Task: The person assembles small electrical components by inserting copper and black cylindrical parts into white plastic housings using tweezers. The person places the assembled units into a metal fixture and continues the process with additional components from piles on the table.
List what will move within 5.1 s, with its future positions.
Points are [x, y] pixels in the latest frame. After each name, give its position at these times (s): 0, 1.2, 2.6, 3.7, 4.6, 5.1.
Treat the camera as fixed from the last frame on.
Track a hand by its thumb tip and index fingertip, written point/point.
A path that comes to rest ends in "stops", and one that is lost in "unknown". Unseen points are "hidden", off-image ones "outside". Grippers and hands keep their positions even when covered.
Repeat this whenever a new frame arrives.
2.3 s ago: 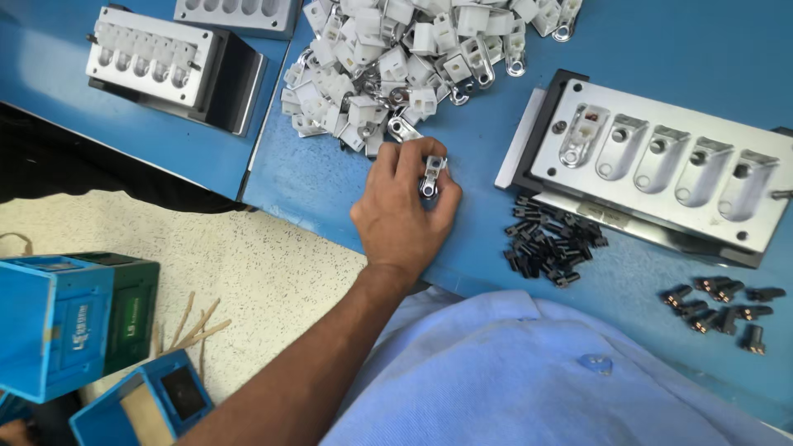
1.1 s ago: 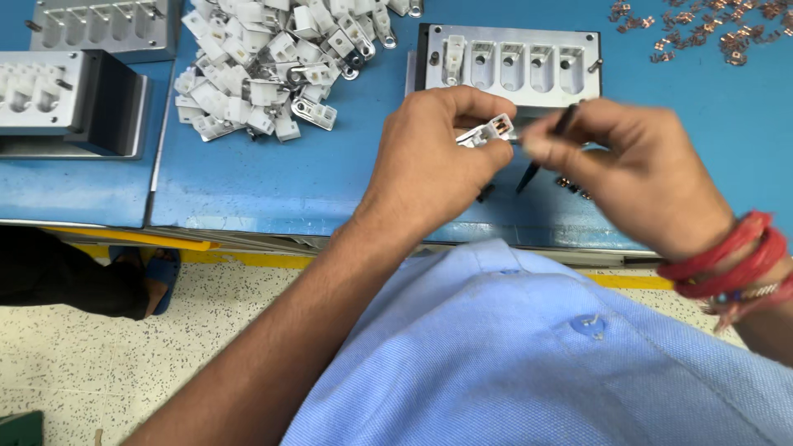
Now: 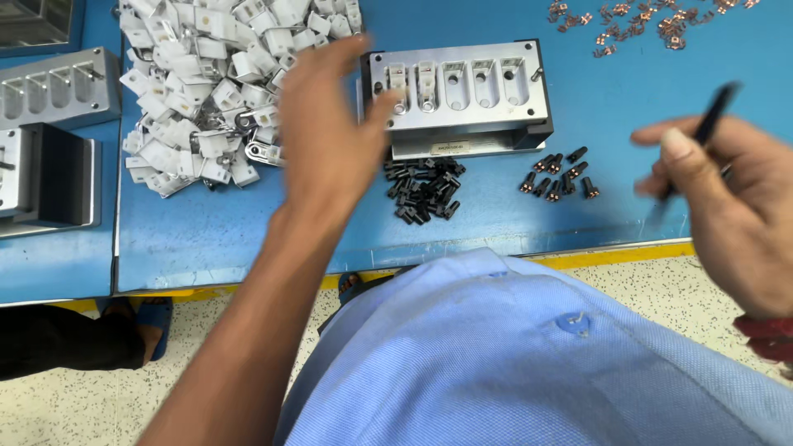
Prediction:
black tweezers: [694, 146] [537, 129] [569, 133] [604, 215] [579, 171] [662, 134]
white plastic housing with metal tab: [265, 152] [442, 150] [464, 154] [458, 87] stops
white plastic housing with metal tab: hidden [288, 165] [288, 165] [297, 192] [443, 173] [472, 172]
black pin with copper contact: hidden hidden hidden [546, 204] [466, 159] hidden
left hand: [396, 97]/[360, 44] [463, 157]/[469, 108] [470, 166]/[491, 128] [310, 207]/[290, 181] [465, 184]/[463, 155] [479, 182]/[492, 150]
right hand: [661, 148]/[648, 142] [493, 145]/[497, 150] [538, 145]/[542, 118] [563, 231]/[571, 210] [546, 195]/[547, 174] [572, 160]/[578, 130]

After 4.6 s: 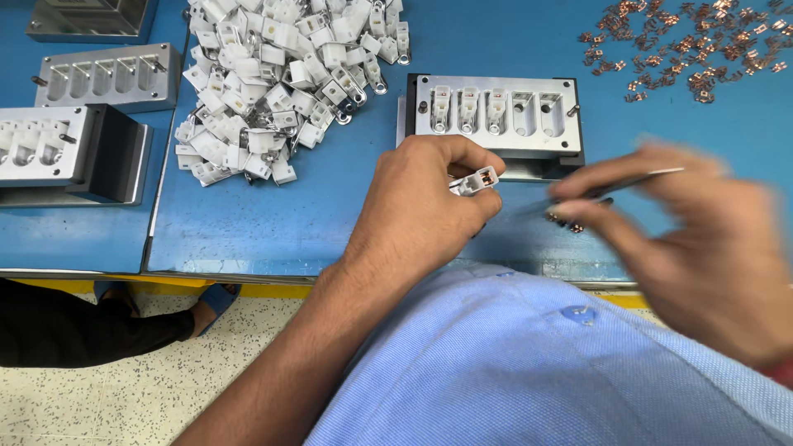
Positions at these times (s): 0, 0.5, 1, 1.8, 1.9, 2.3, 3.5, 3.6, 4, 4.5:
black tweezers: [601, 191] [684, 158] [780, 168] [658, 214] [633, 219] [626, 204] [648, 146] [612, 154] [627, 150] [627, 148]
white plastic housing with metal tab: [473, 182] [499, 185] [521, 102] stops
white plastic housing with metal tab: hidden hidden hidden hidden hidden [397, 25] [491, 173] [491, 173] [487, 168] [493, 171]
black pin with copper contact: hidden hidden [592, 202] [592, 202] [592, 202] hidden [499, 170] [501, 170] hidden hidden
left hand: [491, 196]/[489, 170] [502, 196]/[517, 168] [480, 99]/[466, 54] [331, 68]/[318, 46] [334, 64]/[324, 46] [416, 51]/[388, 18] [513, 193]/[513, 166] [517, 195]/[514, 166] [509, 193]/[511, 166] [520, 194]/[514, 167]
right hand: [568, 212]/[569, 192] [597, 176]/[605, 150] [737, 162]/[744, 144] [602, 231]/[614, 218] [587, 233]/[602, 220] [582, 212]/[599, 208] [615, 164]/[629, 143] [577, 158]/[588, 136] [595, 161]/[597, 141] [593, 154]/[600, 135]

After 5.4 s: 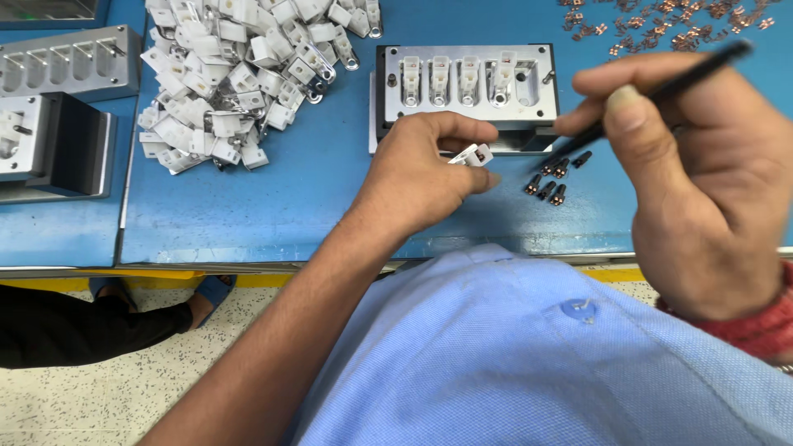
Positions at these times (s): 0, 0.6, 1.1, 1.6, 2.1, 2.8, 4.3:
black tweezers: [638, 109] [563, 67] [670, 158] [647, 156] [633, 134] [635, 131] [607, 184]
five-slot metal fixture plate: [59, 66] [59, 66] [59, 66] [59, 66] [59, 66] [54, 64] [276, 127]
white plastic housing with metal tab: [472, 156] [516, 69] stops
left hand: [491, 181]/[489, 137] [496, 50]/outside [494, 67]/[488, 55] [479, 102]/[491, 111] [341, 73]/[369, 76] [95, 109]/[75, 26] [229, 149]/[166, 132]
right hand: [606, 116]/[587, 99] [514, 78]/[534, 33] [624, 146]/[638, 128] [611, 143]/[617, 135] [595, 134]/[603, 123] [596, 133]/[606, 123] [551, 204]/[572, 180]

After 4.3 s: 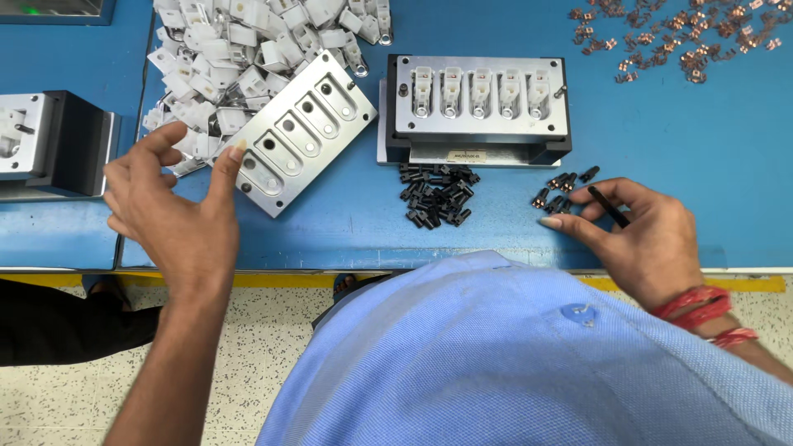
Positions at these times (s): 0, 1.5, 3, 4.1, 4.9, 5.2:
black tweezers: [612, 211] [533, 178] [597, 117] [655, 178] [600, 123] [548, 141]
white plastic housing with metal tab: hidden [451, 175] [251, 177] [266, 177] stops
white plastic housing with metal tab: hidden hidden hidden [263, 64] [459, 153] [481, 171]
black pin with copper contact: hidden hidden hidden hidden [513, 147] [497, 159]
left hand: [245, 152]/[184, 131] [475, 185]/[466, 146] [272, 189]/[235, 162] [278, 85]/[253, 47] [445, 129]/[468, 111] [480, 154]/[493, 146]
right hand: [557, 226]/[578, 204] [466, 154]/[472, 163] [546, 136]/[555, 112] [609, 191]/[615, 188] [541, 161]/[539, 130] [511, 161]/[500, 149]

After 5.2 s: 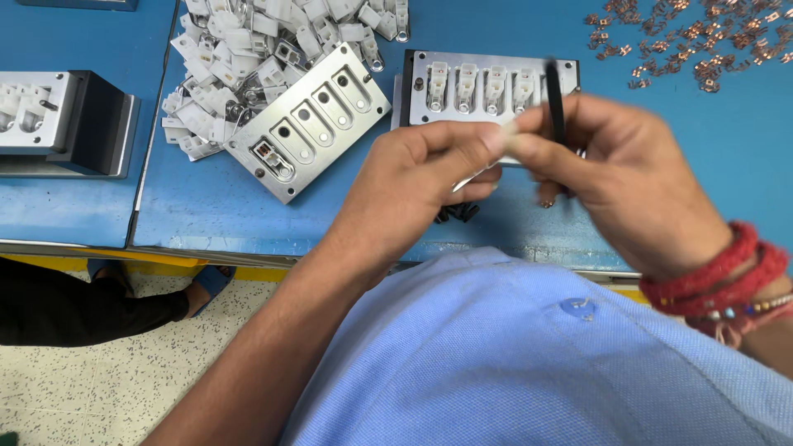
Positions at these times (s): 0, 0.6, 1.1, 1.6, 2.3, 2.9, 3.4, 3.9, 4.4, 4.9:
black tweezers: [559, 134] [603, 145] [527, 174] [592, 115] [649, 156] [626, 181] [575, 160] [538, 175] [594, 123] [553, 130]
white plastic housing with metal tab: [488, 159] [468, 176] [434, 196] [292, 132] stops
white plastic housing with metal tab: hidden hidden hidden hidden hidden [230, 43] [410, 109] [465, 147] [460, 158] [436, 162]
black pin with copper contact: [506, 151] [476, 173] [446, 195] [288, 127] stops
black pin with copper contact: hidden hidden hidden hidden hidden [548, 193] [532, 150] [476, 142] [470, 153] [448, 157]
left hand: [488, 145]/[502, 139] [485, 192]/[483, 166] [446, 215]/[457, 185] [318, 154]/[282, 122] [290, 111]/[250, 89] [247, 45]/[213, 46] [435, 108]/[434, 96] [482, 160]/[483, 132] [477, 179]/[481, 154] [452, 180]/[459, 157]
right hand: [519, 153]/[509, 141] [551, 174]/[563, 154] [489, 203]/[490, 176] [539, 137]/[546, 109] [602, 172]/[605, 151] [576, 202]/[585, 180] [569, 137]/[543, 159] [517, 174]/[517, 159] [570, 134]/[585, 108] [525, 155]/[535, 134]

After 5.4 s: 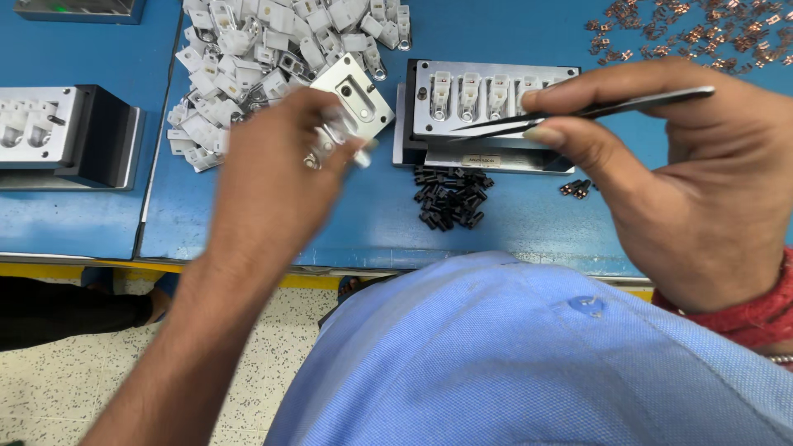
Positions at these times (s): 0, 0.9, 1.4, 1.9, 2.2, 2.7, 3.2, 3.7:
black tweezers: [582, 113] [677, 147] [674, 155] [676, 156] [679, 170] [624, 186] [579, 191] [569, 187]
white plastic housing with metal tab: [341, 144] [321, 130] [318, 126] [319, 125] [321, 133] stops
white plastic housing with metal tab: hidden hidden hidden hidden hidden [295, 3] [467, 171] [473, 172]
black pin with copper contact: [400, 149] [316, 122] stops
black pin with copper contact: hidden hidden hidden hidden [570, 184] [570, 184] [525, 169] [483, 168]
left hand: [362, 150]/[341, 114] [334, 150]/[302, 121] [323, 144]/[297, 106] [324, 133]/[278, 91] [299, 59]/[264, 33] [322, 20]/outside [494, 190]/[491, 144] [485, 189]/[488, 168]
right hand: [544, 129]/[559, 102] [653, 142]/[672, 131] [645, 151]/[663, 139] [647, 150]/[665, 141] [663, 152]/[641, 148] [567, 203]/[590, 180] [559, 160]/[538, 174] [547, 192]/[552, 172]

